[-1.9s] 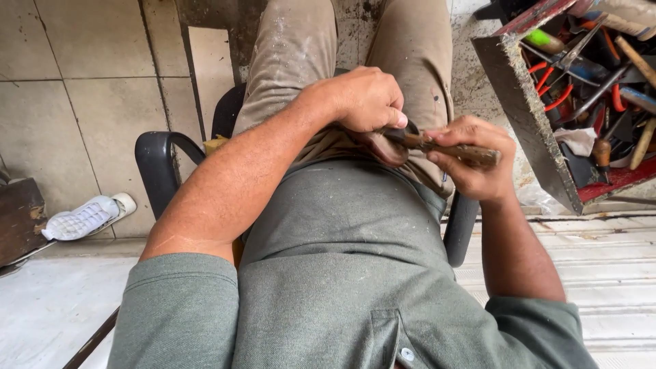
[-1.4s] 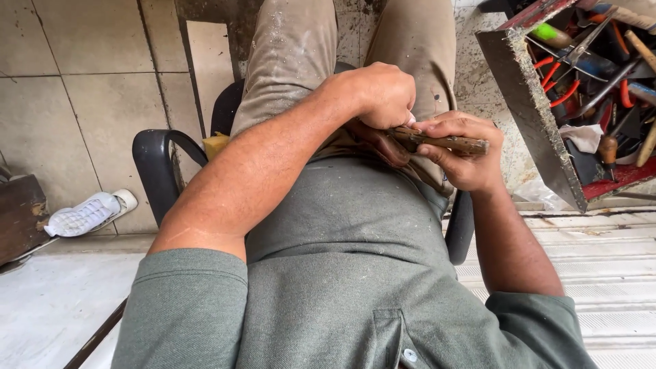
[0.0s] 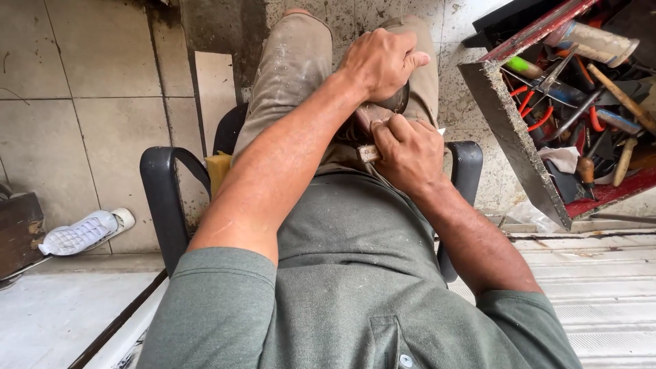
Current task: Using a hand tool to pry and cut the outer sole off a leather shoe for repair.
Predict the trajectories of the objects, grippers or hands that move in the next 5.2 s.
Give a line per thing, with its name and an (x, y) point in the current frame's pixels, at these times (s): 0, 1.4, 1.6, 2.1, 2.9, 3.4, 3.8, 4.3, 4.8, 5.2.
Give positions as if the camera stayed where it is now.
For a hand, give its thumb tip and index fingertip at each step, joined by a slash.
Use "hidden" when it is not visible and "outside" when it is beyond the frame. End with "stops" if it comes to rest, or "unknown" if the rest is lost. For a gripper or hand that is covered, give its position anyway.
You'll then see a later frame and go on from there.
brown leather shoe with dark sole: (375, 113) (364, 148) (369, 138) (375, 119) (391, 104) (392, 87) (394, 92) (408, 93) (403, 89) (405, 98)
wooden-handled knife: (369, 152) (376, 139) (405, 143) (422, 116) (529, 125) (467, 62) (464, 61) (544, 105) (444, 123) (494, 136)
left hand: (428, 58)/(399, 65) (391, 74)/(372, 92) (390, 73)/(371, 88) (378, 84)/(355, 86) (402, 117)/(370, 136) (434, 116)/(408, 130) (410, 122)/(383, 131) (406, 116)/(384, 126) (402, 118)/(386, 134) (408, 124)/(388, 137)
right hand: (369, 134)/(377, 131) (358, 152)/(357, 142) (381, 141)/(384, 142) (386, 126)/(414, 106) (494, 117)/(507, 109) (460, 48)/(464, 41) (455, 43)/(463, 30) (524, 99)/(531, 92) (430, 120)/(448, 113) (478, 122)/(494, 113)

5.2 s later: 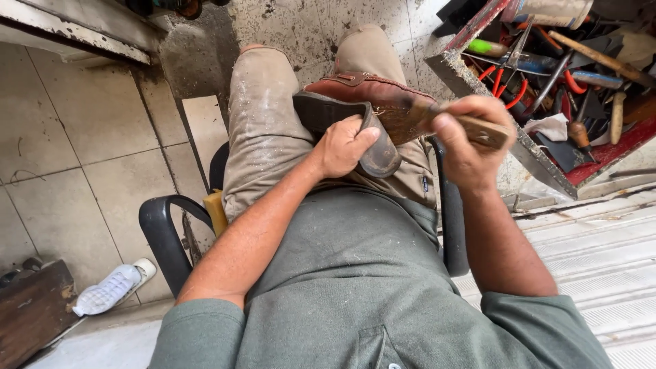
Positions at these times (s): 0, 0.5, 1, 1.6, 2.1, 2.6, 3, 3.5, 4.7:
brown leather shoe with dark sole: (369, 103) (357, 107) (353, 116) (371, 95) (376, 51) (376, 73) (368, 79) (370, 78) (354, 117)
wooden-handled knife: (456, 123) (401, 82) (390, 84) (484, 60) (516, 72) (442, 104) (418, 116) (465, 65) (415, 165)
left hand: (377, 127)/(363, 143) (373, 140)/(347, 150) (351, 165)/(329, 176) (398, 95)/(374, 117) (398, 73)/(379, 80) (371, 74)/(371, 90) (353, 88)/(347, 102) (352, 91)/(352, 105) (321, 44)/(320, 56)
right hand: (438, 113)/(451, 102) (398, 56)/(401, 52) (388, 62)/(389, 60) (477, 46)/(473, 29) (491, 72)/(511, 57) (423, 97)/(437, 89) (402, 109)/(420, 101) (435, 71)/(449, 46) (388, 157)/(395, 163)

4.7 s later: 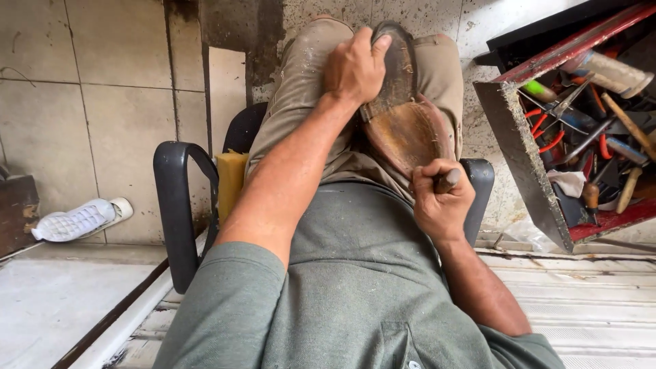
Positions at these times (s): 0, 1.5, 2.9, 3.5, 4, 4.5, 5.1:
brown leather shoe with dark sole: (398, 118) (417, 103) (397, 121) (385, 146) (421, 119) (435, 74) (431, 72)
wooden-handled knife: (448, 181) (453, 152) (475, 80) (428, 198) (504, 165) (517, 91) (463, 112)
left hand: (385, 36)/(377, 48) (407, 102)/(399, 121) (374, 137)/(374, 133) (304, 167)/(335, 180) (410, 145)/(396, 156) (438, 102)/(408, 106) (418, 108)/(410, 114)
right hand: (422, 166)/(429, 174) (438, 148)/(453, 143) (441, 92)/(475, 70) (399, 166)/(415, 151) (470, 139)/(489, 141) (512, 94)/(510, 84) (450, 105)/(464, 106)

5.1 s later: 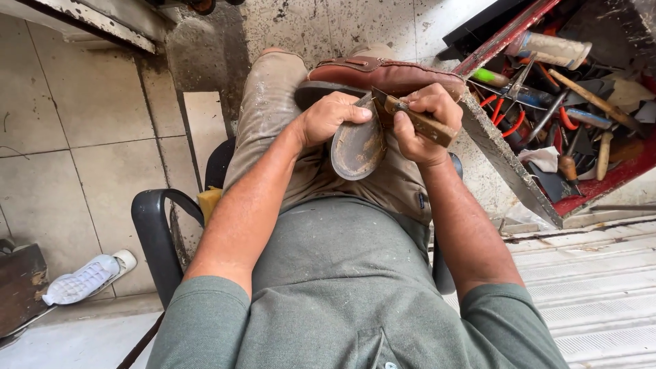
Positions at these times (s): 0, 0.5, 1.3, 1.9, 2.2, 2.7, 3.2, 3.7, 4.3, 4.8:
brown leather shoe with dark sole: (379, 84) (377, 90) (349, 106) (370, 101) (371, 104) (376, 109) (384, 103) (368, 132) (368, 138) (371, 132)
wooden-handled knife: (412, 117) (449, 99) (389, 58) (397, 136) (395, 137) (507, 146) (474, 104) (432, 140) (412, 198) (470, 140)
left hand: (375, 118)/(369, 126) (379, 116)/(362, 119) (346, 152)/(334, 156) (349, 152)/(343, 157) (350, 153)/(343, 159) (354, 143)/(337, 152) (369, 194)/(356, 109) (332, 97)/(338, 114) (332, 58)/(333, 76) (357, 98)/(336, 113)
right hand: (398, 112)/(411, 111) (425, 88)/(440, 79) (377, 46)/(382, 35) (381, 131)/(387, 126) (378, 130)/(384, 123) (468, 140)/(468, 145) (423, 115)/(434, 104) (401, 147)/(405, 139) (394, 183)/(397, 190) (433, 143)/(446, 127)

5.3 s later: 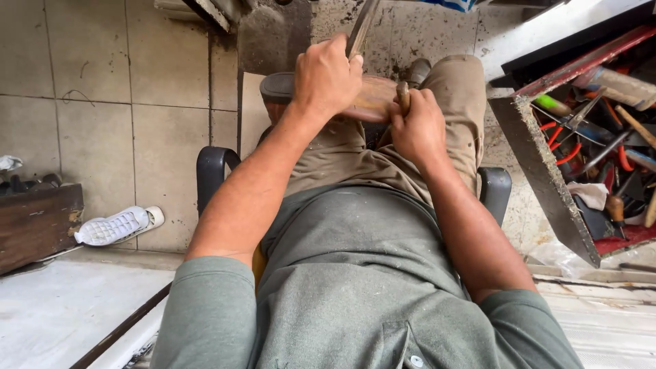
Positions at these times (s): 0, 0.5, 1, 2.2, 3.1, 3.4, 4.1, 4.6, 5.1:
brown leather shoe with dark sole: (359, 98) (366, 99) (372, 107) (363, 99) (394, 100) (401, 98) (373, 116) (362, 120) (359, 124)
wooden-handled knife: (403, 97) (405, 105) (446, 121) (400, 153) (482, 120) (492, 107) (359, 197) (474, 149) (387, 144)
left hand: (358, 56)/(350, 61) (388, 75)/(363, 83) (381, 82)/(355, 101) (352, 65)/(339, 95) (394, 129)/(381, 126) (393, 110)/(383, 116) (381, 116)/(356, 127) (353, 128)/(319, 134) (344, 148)/(315, 156)
right hand: (397, 104)/(405, 109) (395, 112)/(394, 110) (427, 112)/(415, 118) (386, 154)/(401, 150) (487, 90)/(470, 91) (450, 113)/(459, 107) (343, 194)/(338, 179) (453, 174)/(461, 141) (394, 175)/(393, 157)

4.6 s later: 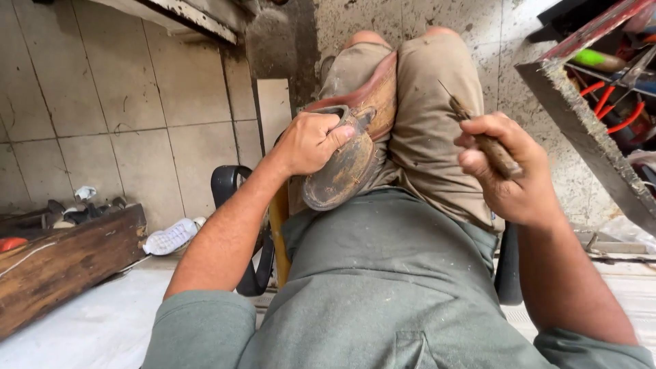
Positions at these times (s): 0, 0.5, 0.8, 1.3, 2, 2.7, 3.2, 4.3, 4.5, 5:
brown leather shoe with dark sole: (359, 118) (355, 124) (350, 121) (350, 124) (344, 127) (339, 128) (336, 137) (354, 99) (354, 95) (336, 108)
wooden-handled knife: (482, 136) (387, 141) (371, 134) (378, 132) (367, 154) (354, 145) (373, 189) (399, 62) (404, 95) (334, 102)
left hand: (350, 128)/(317, 140) (343, 152)/(315, 164) (341, 153)/(315, 165) (336, 162)/(313, 176) (306, 183)/(291, 196) (296, 193)/(278, 207) (285, 192)/(268, 210) (343, 105)/(327, 100) (333, 95)/(319, 109) (333, 86)/(294, 96)
right hand: (460, 167)/(466, 128) (399, 173)/(395, 154) (378, 143)/(372, 126) (392, 144)/(381, 126) (377, 161)/(367, 150) (363, 156)/(355, 141) (380, 189)/(377, 182) (366, 91)/(374, 85) (404, 113)/(411, 100) (341, 120)/(330, 96)

